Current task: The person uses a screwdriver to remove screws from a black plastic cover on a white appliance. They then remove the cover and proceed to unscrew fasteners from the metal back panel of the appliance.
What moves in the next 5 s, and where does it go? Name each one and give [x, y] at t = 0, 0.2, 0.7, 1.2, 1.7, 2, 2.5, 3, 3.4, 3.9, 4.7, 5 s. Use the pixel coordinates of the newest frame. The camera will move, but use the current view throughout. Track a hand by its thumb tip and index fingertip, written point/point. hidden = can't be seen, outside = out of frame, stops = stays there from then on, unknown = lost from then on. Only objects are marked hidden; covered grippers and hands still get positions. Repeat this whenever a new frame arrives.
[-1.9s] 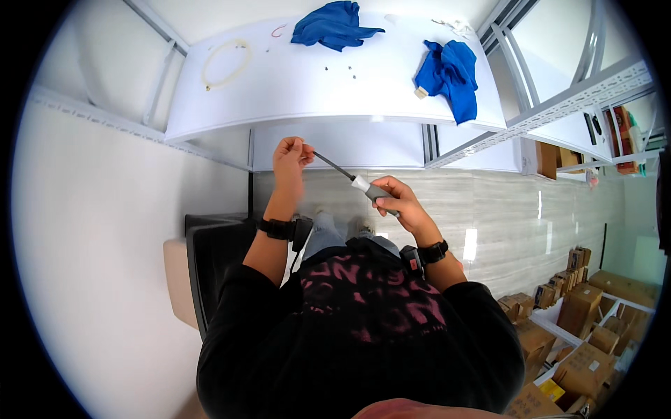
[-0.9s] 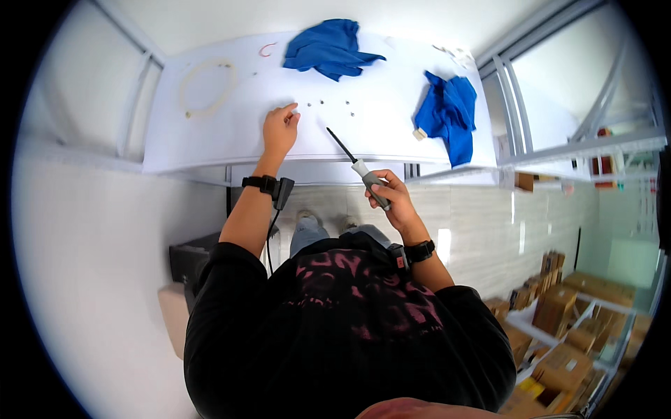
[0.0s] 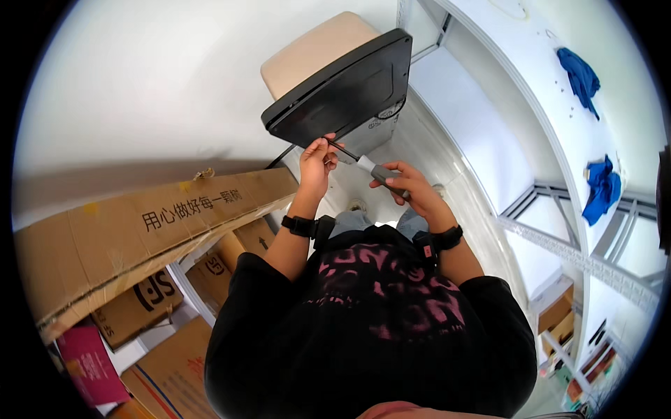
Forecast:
gray-handled screwdriver: [367, 163] [339, 178] [331, 177] [330, 176] [329, 176] stops
left hand: [324, 139]/[333, 135] [305, 150]/[313, 146] [304, 146]/[311, 144] [303, 144]/[310, 143] [301, 143]/[309, 143] [300, 143]/[309, 143] [300, 143]/[308, 142] [299, 142]/[307, 142] [299, 142]/[307, 142] [301, 142]/[306, 142] [306, 143]/[307, 141] [307, 143]/[308, 140]
right hand: [391, 179]/[382, 168] [355, 192]/[351, 185] [345, 193]/[342, 187] [344, 191]/[339, 186] [346, 189]/[338, 186] [341, 192]/[339, 185] [343, 191]/[337, 187] [337, 193]/[336, 184] [335, 195]/[337, 184] [333, 196]/[337, 180] [329, 198]/[335, 182] [335, 193]/[335, 181]

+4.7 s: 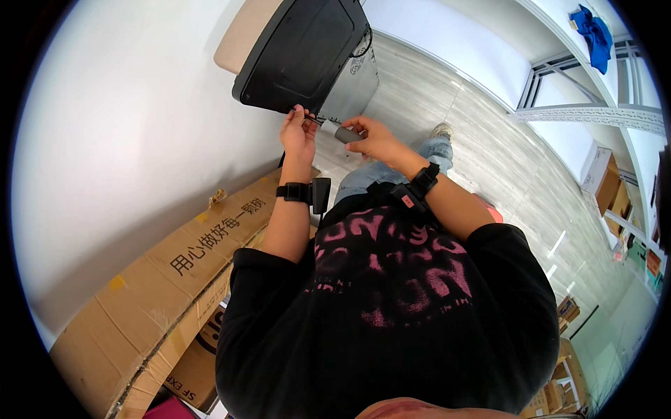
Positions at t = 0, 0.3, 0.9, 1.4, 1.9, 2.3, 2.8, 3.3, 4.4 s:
gray-handled screwdriver: [330, 127] [330, 126] [330, 127] [330, 125] [330, 128] [331, 125] [338, 126] [403, 107] [530, 26]
small metal screw: hidden hidden hidden hidden hidden [291, 108] [291, 110] [351, 80] hidden
left hand: [298, 108]/[297, 106] [298, 108]/[297, 105] [296, 110]/[296, 106] [295, 109]/[295, 106] [291, 111]/[295, 106] [292, 112]/[295, 106] [289, 114]/[299, 108] [346, 77]/[353, 77] outside
right hand: [347, 146]/[344, 128] [349, 136]/[344, 127] [348, 137]/[342, 128] [345, 138]/[341, 119] [346, 142]/[341, 127] [346, 144]/[343, 125] [356, 144]/[351, 125] [422, 122]/[416, 109] [542, 42]/[536, 36]

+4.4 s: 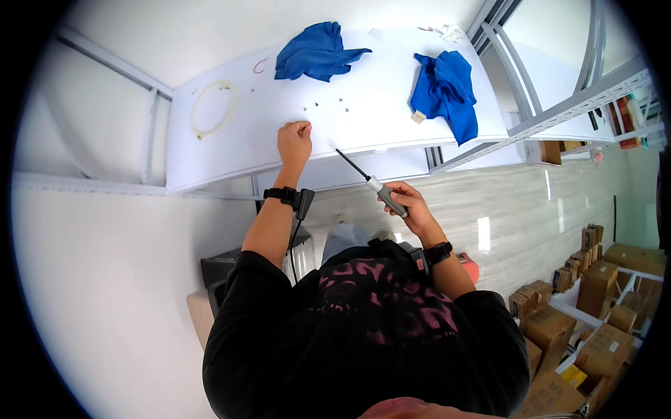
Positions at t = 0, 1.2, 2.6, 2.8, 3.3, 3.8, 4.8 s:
gray-handled screwdriver: [375, 184] [327, 281] [311, 331] stops
left hand: [308, 127]/[308, 125] [289, 285]/[293, 276] [284, 329]/[287, 325] stops
right hand: [393, 194]/[386, 187] [339, 276]/[333, 276] [322, 331]/[319, 330] [321, 330]/[318, 329] [321, 333]/[319, 326] [323, 336]/[320, 328] [321, 339]/[319, 330]

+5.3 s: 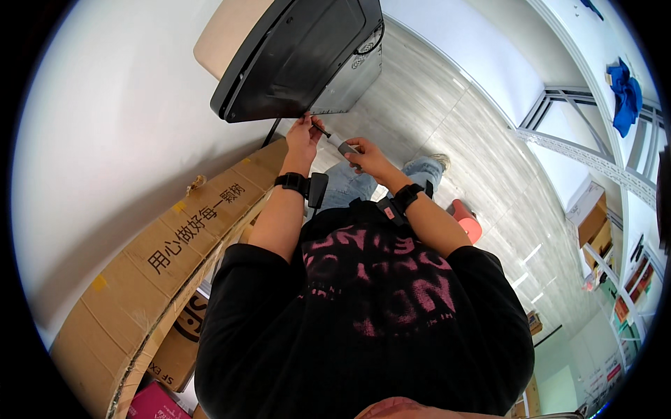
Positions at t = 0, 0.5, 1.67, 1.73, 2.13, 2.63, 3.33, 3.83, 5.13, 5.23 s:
gray-handled screwdriver: [337, 141] [337, 141] [530, 124] [536, 124] [559, 102] [570, 82] [577, 62] [576, 56] [515, 13] [488, 0]
small metal screw: hidden [310, 117] [508, 68] [516, 66] [542, 3] outside outside hidden hidden hidden
left hand: [307, 117]/[310, 114] [309, 116]/[310, 113] [501, 63]/[502, 69] [514, 61]/[514, 65] [540, 4]/[540, 1] outside outside outside outside [416, 11]/[414, 7]
right hand: [346, 156]/[346, 145] [347, 157]/[348, 144] [533, 144]/[528, 137] [541, 142]/[537, 136] [564, 118]/[559, 112] [576, 97]/[572, 92] [587, 78]/[579, 71] [586, 70]/[577, 64] [534, 24]/[517, 21] [509, 18]/[490, 13]

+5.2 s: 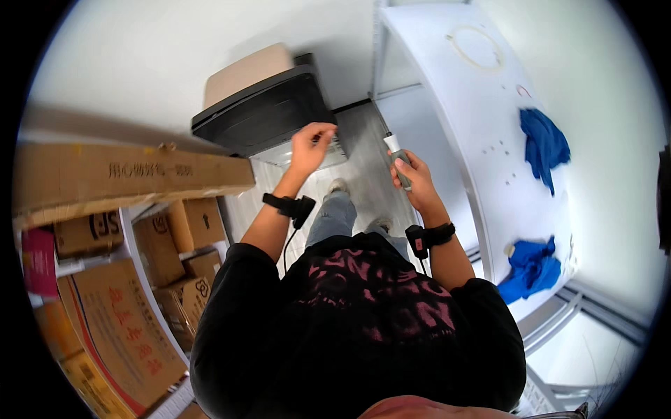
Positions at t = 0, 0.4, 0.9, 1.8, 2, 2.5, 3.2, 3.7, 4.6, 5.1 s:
gray-handled screwdriver: [392, 144] [331, 115] [264, 101] [324, 79] [327, 83] [343, 95] [345, 95] [459, 81] [523, 100] [523, 106]
black plastic cover: [262, 120] [270, 117] [263, 120] [265, 123] [265, 125] [270, 127] [265, 138] [329, 103] [459, 40] [467, 48]
left hand: [330, 131]/[332, 128] [212, 130]/[206, 125] [212, 132]/[208, 127] [211, 138]/[207, 134] [212, 139]/[208, 137] [213, 137]/[209, 134] [202, 141]/[203, 134] [265, 133]/[273, 119] [390, 39]/[398, 43] [413, 46]/[406, 41]
right hand: [397, 162]/[390, 154] [318, 137]/[319, 123] [262, 114]/[262, 96] [316, 88]/[325, 76] [318, 90]/[326, 79] [328, 103]/[337, 96] [326, 104]/[335, 100] [434, 78]/[442, 79] [513, 99]/[513, 93] [513, 105]/[515, 99]

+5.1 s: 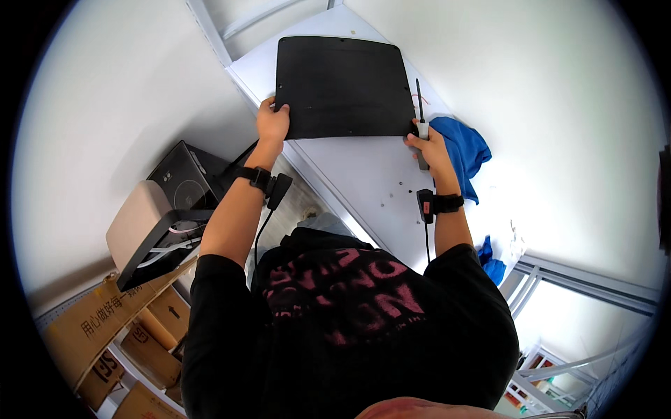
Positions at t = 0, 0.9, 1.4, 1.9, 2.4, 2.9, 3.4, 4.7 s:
gray-handled screwdriver: [423, 129] [439, 126] [297, 229] [277, 235] [269, 233] [262, 232] stops
black plastic cover: [344, 88] [331, 94] [307, 109] hidden hidden hidden hidden hidden
left hand: [285, 105]/[278, 100] [286, 134]/[283, 119] [251, 244]/[255, 234] [261, 223]/[266, 220] [248, 215]/[254, 212] [240, 215]/[244, 207] stops
right hand: [410, 134]/[412, 122] [422, 126]/[428, 116] [295, 252]/[298, 229] [281, 250]/[282, 236] [276, 250]/[275, 234] [272, 250]/[272, 243] [272, 249]/[272, 243] [269, 252]/[269, 234]

